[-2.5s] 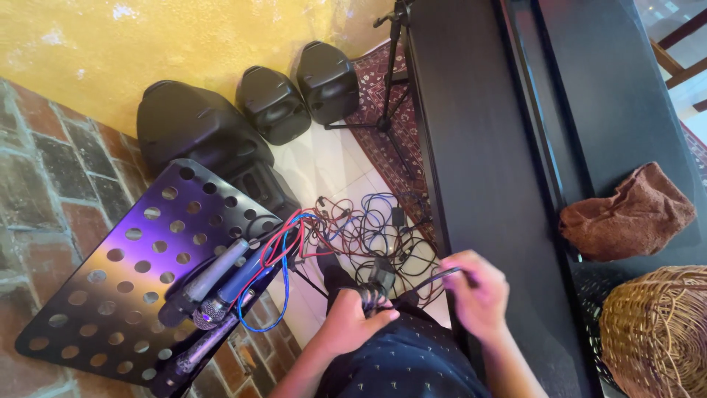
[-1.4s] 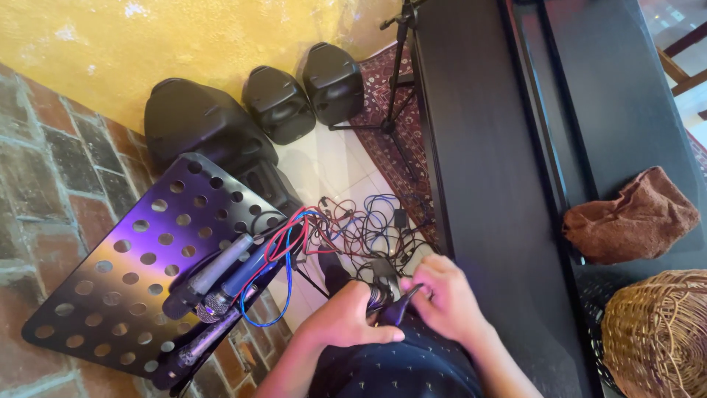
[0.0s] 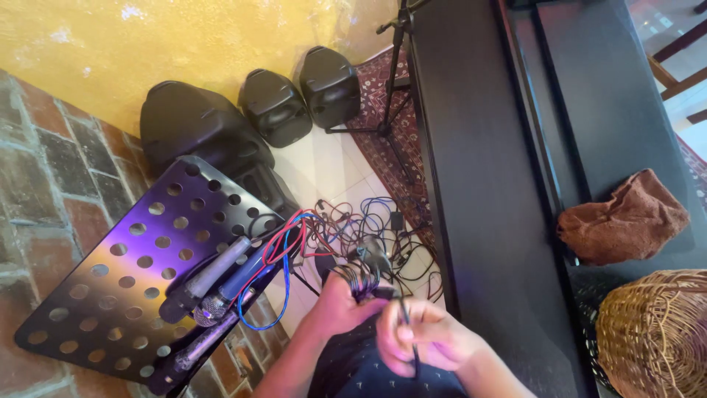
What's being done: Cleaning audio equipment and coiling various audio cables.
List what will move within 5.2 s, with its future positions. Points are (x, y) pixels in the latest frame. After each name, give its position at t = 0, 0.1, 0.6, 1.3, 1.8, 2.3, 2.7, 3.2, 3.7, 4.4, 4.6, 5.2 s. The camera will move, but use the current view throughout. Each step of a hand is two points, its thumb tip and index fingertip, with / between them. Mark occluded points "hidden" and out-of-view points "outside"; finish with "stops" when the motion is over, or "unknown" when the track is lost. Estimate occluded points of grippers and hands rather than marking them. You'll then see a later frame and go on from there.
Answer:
black power adapter with cord: (370, 279) (371, 278) (384, 296) (409, 312) (389, 275) (393, 289) (384, 288) (371, 283) (374, 281) (378, 279) (393, 290) (395, 277)
left hand: (386, 300)/(389, 285) (388, 301)/(388, 293) (400, 317)/(394, 305) (419, 344)/(413, 341) (421, 324)/(403, 309) (417, 310)/(402, 301) (406, 307)/(398, 304) (385, 293)/(374, 298) (394, 302)/(384, 307) (402, 299)/(390, 314) (401, 313)/(381, 323) (411, 314)/(391, 317)
right hand: (393, 327)/(399, 348) (406, 314)/(381, 318) (405, 337)/(377, 293) (448, 239)/(433, 266) (431, 252)/(421, 285) (425, 261)/(419, 291) (466, 251)/(459, 281) (444, 372)/(455, 384) (408, 275)/(412, 269) (452, 240)/(428, 243) (493, 251)/(486, 289) (409, 314)/(412, 293)

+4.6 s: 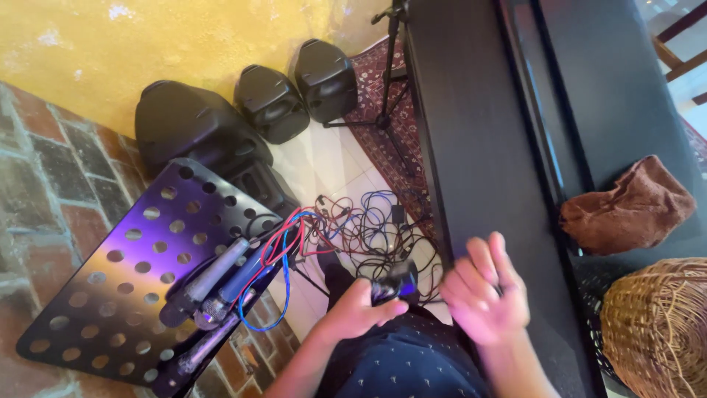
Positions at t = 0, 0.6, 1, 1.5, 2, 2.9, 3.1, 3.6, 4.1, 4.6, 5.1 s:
black power adapter with cord: (393, 284) (396, 271) (405, 290) (405, 293) (382, 275) (392, 290) (393, 291) (382, 276) (371, 271) (395, 301) (388, 299)
left hand: (403, 307)/(383, 317) (412, 308)/(392, 311) (412, 306)/(389, 319) (421, 315)/(406, 319) (398, 283)/(378, 286) (414, 309)/(391, 313) (407, 311)/(390, 312) (403, 307)/(393, 297) (406, 293)/(396, 293) (414, 316)/(394, 328) (399, 336)/(387, 324)
right hand: (493, 243)/(487, 282) (411, 308)/(413, 287) (431, 295)/(431, 274) (486, 260)/(462, 279) (475, 349)/(463, 384) (476, 237)/(440, 250) (481, 247)/(461, 260) (392, 358)/(388, 341) (427, 277)/(443, 223) (502, 276)/(459, 293) (411, 392)/(424, 382)

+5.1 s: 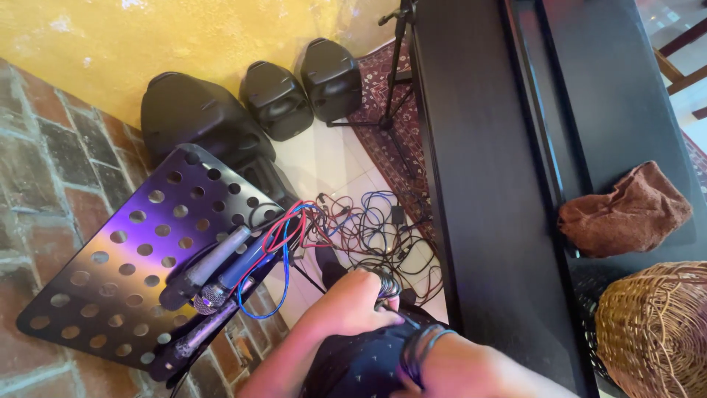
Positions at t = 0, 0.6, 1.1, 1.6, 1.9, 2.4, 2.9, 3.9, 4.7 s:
black power adapter with cord: (389, 290) (390, 267) (400, 273) (391, 273) (376, 258) (379, 283) (389, 294) (378, 243) (407, 268)
left hand: (399, 324)/(387, 313) (405, 286)/(395, 286) (405, 296)/(402, 312) (360, 271)/(368, 282) (328, 277)/(339, 303) (419, 319)/(417, 293) (395, 309)/(401, 317) (404, 317)/(405, 320) (367, 272)/(368, 283)
right hand: (409, 382)/(422, 372) (404, 294)/(438, 244) (449, 322)/(459, 233) (543, 274)/(522, 270) (530, 251)/(504, 267) (495, 285)/(481, 301) outside (427, 211)/(492, 179) (509, 253)/(474, 254)

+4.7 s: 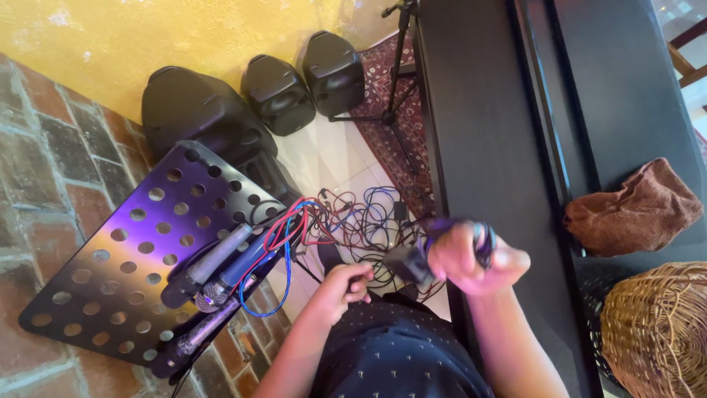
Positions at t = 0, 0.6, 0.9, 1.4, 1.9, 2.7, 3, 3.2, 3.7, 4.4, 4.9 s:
black power adapter with cord: (408, 264) (386, 257) (373, 253) (388, 257) (408, 279) (409, 311) (407, 305) (405, 294) (407, 296) (415, 322) (419, 308)
left hand: (367, 269)/(368, 280) (370, 270)/(371, 246) (349, 252)/(331, 265) (372, 278)/(366, 240) (393, 336)/(426, 286) (412, 345)/(417, 329) (413, 311)/(414, 309) (405, 293)/(401, 286) (398, 294)/(389, 289) (399, 347)/(416, 330) (409, 333)/(411, 319)
right hand: (509, 249)/(474, 250) (422, 350)/(414, 347) (398, 309)/(417, 302) (405, 332)/(420, 321) (437, 381)/(416, 368) (420, 355)/(396, 362) (418, 304)/(409, 334) (417, 310)/(413, 307) (415, 319)/(417, 275) (421, 348)/(388, 277) (422, 330)/(415, 286)

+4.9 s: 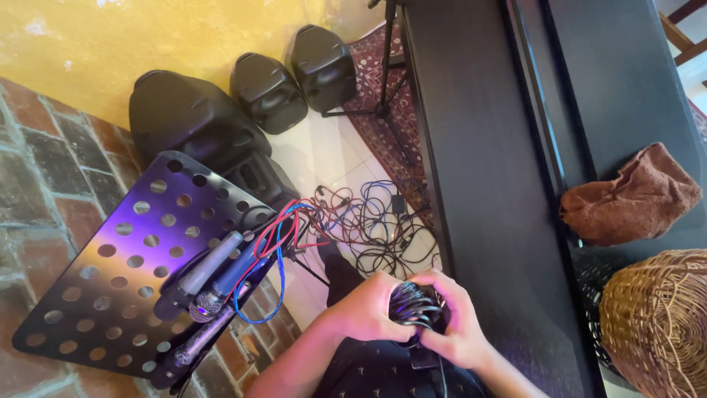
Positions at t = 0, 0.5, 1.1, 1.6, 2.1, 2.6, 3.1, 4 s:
black power adapter with cord: (418, 310) (419, 300) (429, 300) (513, 316) outside outside (671, 309) (622, 299)
left hand: (408, 336)/(410, 321) (417, 309)/(414, 292) (419, 294)/(427, 278) (511, 316)/(516, 292) outside (705, 326)/outside (661, 306)/(655, 285) (610, 283)/(607, 271)
right hand: (421, 332)/(413, 287) (425, 313)/(425, 295) (430, 300)/(424, 293) (513, 319)/(509, 310) (693, 392)/(702, 375) (695, 340)/outside (670, 317)/(677, 304) (627, 297)/(635, 291)

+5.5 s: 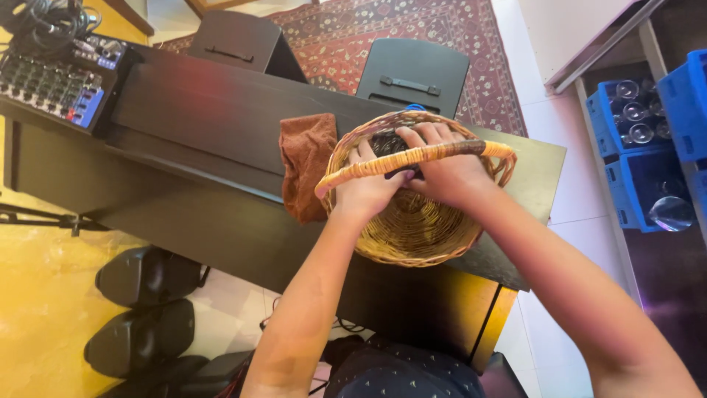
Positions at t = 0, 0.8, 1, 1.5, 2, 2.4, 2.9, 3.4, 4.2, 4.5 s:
black power adapter with cord: (392, 149) (370, 221) (370, 221) hidden hidden hidden hidden hidden hidden hidden
left hand: (411, 174)/(361, 138) (328, 312)/(309, 283) (279, 362)/(257, 336) outside outside outside outside outside outside outside
right hand: (409, 181)/(403, 128) (363, 307)/(358, 283) (314, 364)/(297, 332) outside outside outside outside outside outside (151, 390)/(180, 383)

